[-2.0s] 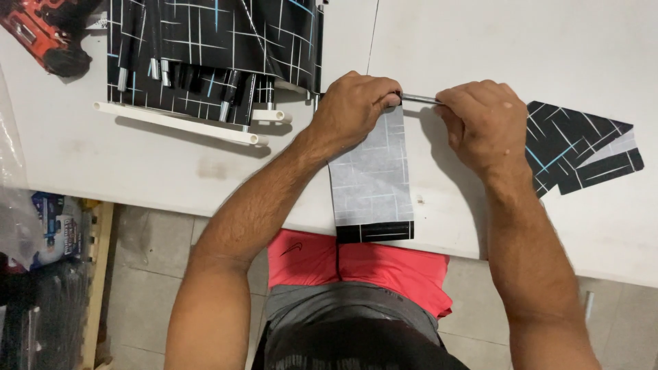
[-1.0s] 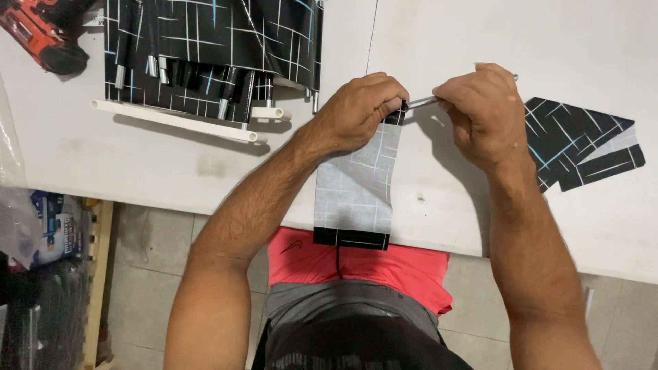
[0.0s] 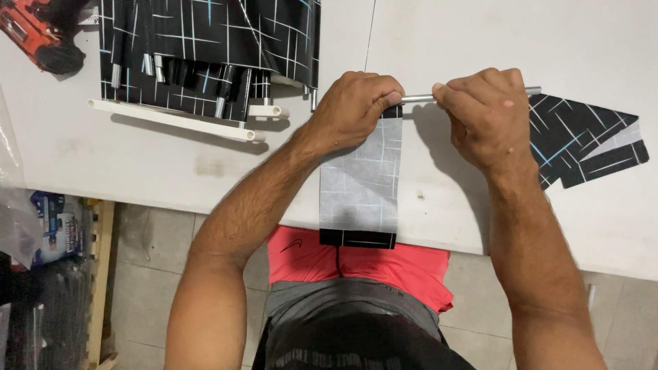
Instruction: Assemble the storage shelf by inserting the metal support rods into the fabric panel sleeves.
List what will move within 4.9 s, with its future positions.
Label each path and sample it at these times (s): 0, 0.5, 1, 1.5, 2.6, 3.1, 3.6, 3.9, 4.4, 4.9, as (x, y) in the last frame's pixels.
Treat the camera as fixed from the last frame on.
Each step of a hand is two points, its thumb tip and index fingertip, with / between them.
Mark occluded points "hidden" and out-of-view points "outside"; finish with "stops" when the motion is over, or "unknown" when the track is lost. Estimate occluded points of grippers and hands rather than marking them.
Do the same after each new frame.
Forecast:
black patterned fabric panel with grey backing: (361, 175) (360, 176) (352, 178) (366, 178) (368, 187) (366, 188) (368, 185) (363, 185) (369, 177) (362, 176)
silver metal rod: (468, 95) (462, 104) (459, 107) (455, 106) (455, 114) (454, 131) (457, 126) (455, 125) (454, 96) (450, 98)
left hand: (402, 92)/(391, 108) (399, 92)/(385, 111) (401, 97)/(383, 113) (371, 102)/(408, 91) (389, 114)/(415, 87) (408, 128)/(419, 87) (401, 115)/(388, 126) (409, 116)/(390, 127) (397, 97)/(383, 107) (387, 95)/(384, 112)
right hand: (447, 87)/(437, 94) (441, 98)/(430, 102) (433, 100)/(426, 107) (437, 96)/(429, 102) (436, 104)/(421, 111) (393, 138)/(416, 125) (400, 130)/(412, 111) (422, 123)/(421, 124) (455, 93)/(463, 95) (445, 90)/(456, 97)

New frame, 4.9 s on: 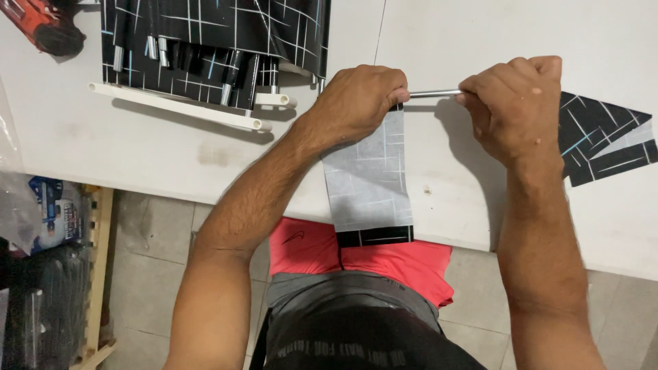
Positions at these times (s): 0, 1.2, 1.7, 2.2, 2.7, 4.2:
black patterned fabric panel with grey backing: (368, 170) (366, 171) (379, 168) (391, 155) (401, 160) (407, 154)
silver metal rod: (461, 92) (444, 86) (456, 82) (454, 73) (456, 77) (413, 75)
left hand: (397, 87)/(392, 105) (421, 79)/(397, 92) (428, 80)/(405, 92) (406, 67)/(390, 78) (419, 76)/(399, 91) outside
right hand: (457, 84)/(467, 91) (437, 93)/(444, 83) (469, 62)/(475, 45) (481, 80)/(486, 70) (480, 69)/(501, 53) (451, 61)/(458, 54)

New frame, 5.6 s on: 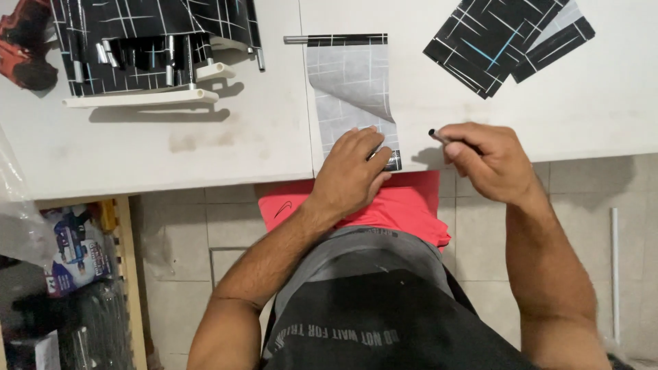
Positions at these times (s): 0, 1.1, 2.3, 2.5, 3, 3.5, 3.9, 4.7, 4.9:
black patterned fabric panel with grey backing: (351, 101) (364, 98) stops
silver metal rod: (458, 145) (429, 158) (428, 169) (428, 170) (428, 170) (428, 171) (428, 173) (440, 167) (439, 168)
left hand: (392, 174)/(389, 151) (383, 159)/(389, 144) (383, 152)/(387, 139) (383, 153)/(387, 139) (383, 153)/(386, 139) (383, 154)/(387, 139) (382, 157)/(387, 143) (375, 153)/(387, 144) (375, 154)/(387, 144)
right hand: (450, 140)/(438, 138) (405, 157)/(401, 141) (402, 164)/(396, 147) (404, 164)/(397, 147) (405, 164)/(399, 147) (406, 164)/(398, 148) (407, 164)/(396, 153) (413, 158)/(403, 149) (408, 160)/(400, 148)

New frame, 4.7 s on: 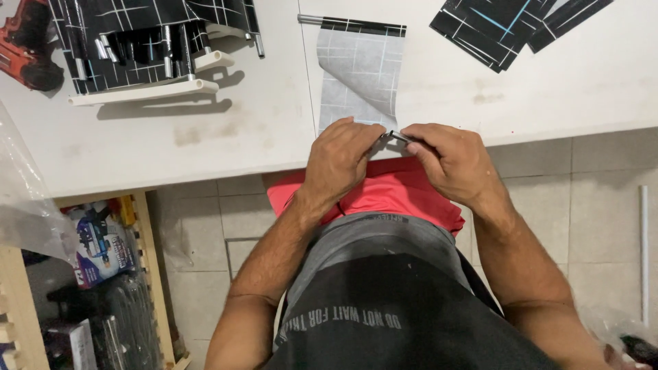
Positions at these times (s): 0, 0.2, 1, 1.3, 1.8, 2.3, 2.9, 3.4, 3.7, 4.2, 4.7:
black patterned fabric panel with grey backing: (359, 82) (358, 81) (358, 82) (357, 82) (353, 79) (352, 79) (351, 77) (356, 77) (354, 78) (351, 74) (343, 72)
silver metal rod: (432, 151) (431, 153) (425, 162) (424, 163) (430, 162) (433, 158) (449, 131) (435, 140) (445, 135) (422, 137) (405, 130)
left hand: (371, 139)/(383, 128) (371, 140)/(383, 129) (373, 140)/(383, 127) (371, 140)/(382, 128) (375, 139)/(385, 132) (380, 134)/(386, 128) (382, 137)/(384, 131) (386, 139)/(380, 133) (389, 140)/(381, 132) (384, 130)/(379, 125) (379, 130)/(373, 130)
right hand: (410, 143)/(399, 133) (405, 144)/(396, 133) (404, 151)/(394, 142) (401, 151)/(391, 143) (402, 149)/(391, 139) (401, 147)/(393, 140) (412, 134)/(405, 144) (407, 139)/(399, 145) (405, 137)/(410, 140) (406, 144)/(417, 129) (410, 132)/(421, 134)

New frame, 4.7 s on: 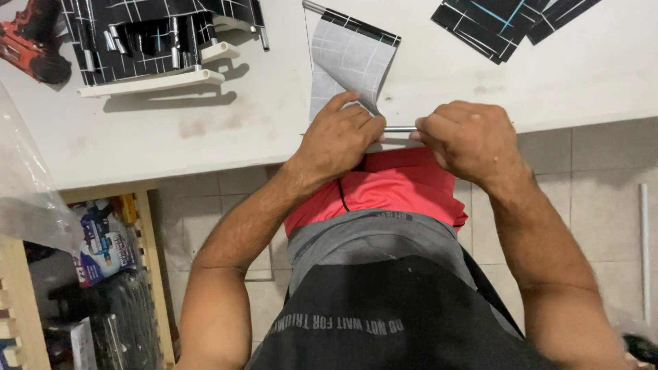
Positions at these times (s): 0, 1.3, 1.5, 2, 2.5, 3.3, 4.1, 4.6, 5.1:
black patterned fabric panel with grey backing: (347, 74) outside outside stops
silver metal rod: hidden hidden hidden hidden outside (442, 69) (515, 22) (513, 25) (509, 21)
silver metal rod: hidden hidden hidden hidden hidden (416, 60) outside stops
black patterned fabric panel with grey backing: (490, 17) (490, 17) (490, 17) (490, 17) (490, 17) (490, 17) outside outside outside
right hand: (414, 131)/(425, 133) (420, 112)/(427, 81) (417, 118)/(422, 86) (408, 108)/(413, 89) (398, 109)/(400, 100) (460, 68)/(439, 69) (451, 100)/(465, 46) (448, 101)/(463, 52) (448, 100)/(461, 57)

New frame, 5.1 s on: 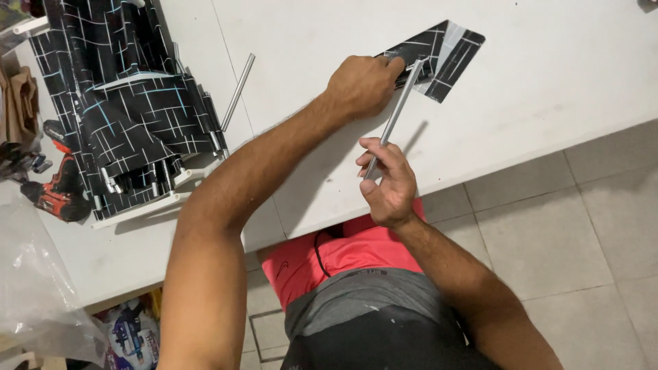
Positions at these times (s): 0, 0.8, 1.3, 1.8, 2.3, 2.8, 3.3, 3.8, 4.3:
silver metal rod: (394, 118) (393, 115) (386, 118) (360, 131) (271, 85) (305, 118) (281, 104) stops
black patterned fabric panel with grey backing: (409, 60) (330, 55) (256, 50) (255, 183) (238, 192) (255, 166) (227, 152) (227, 158) (231, 164)
right hand: (365, 182)/(370, 147) (354, 172)/(368, 131) (351, 174)/(365, 134) (344, 162)/(354, 154) (254, 87)/(282, 95) (279, 128)/(303, 123) (267, 104)/(275, 105) stops

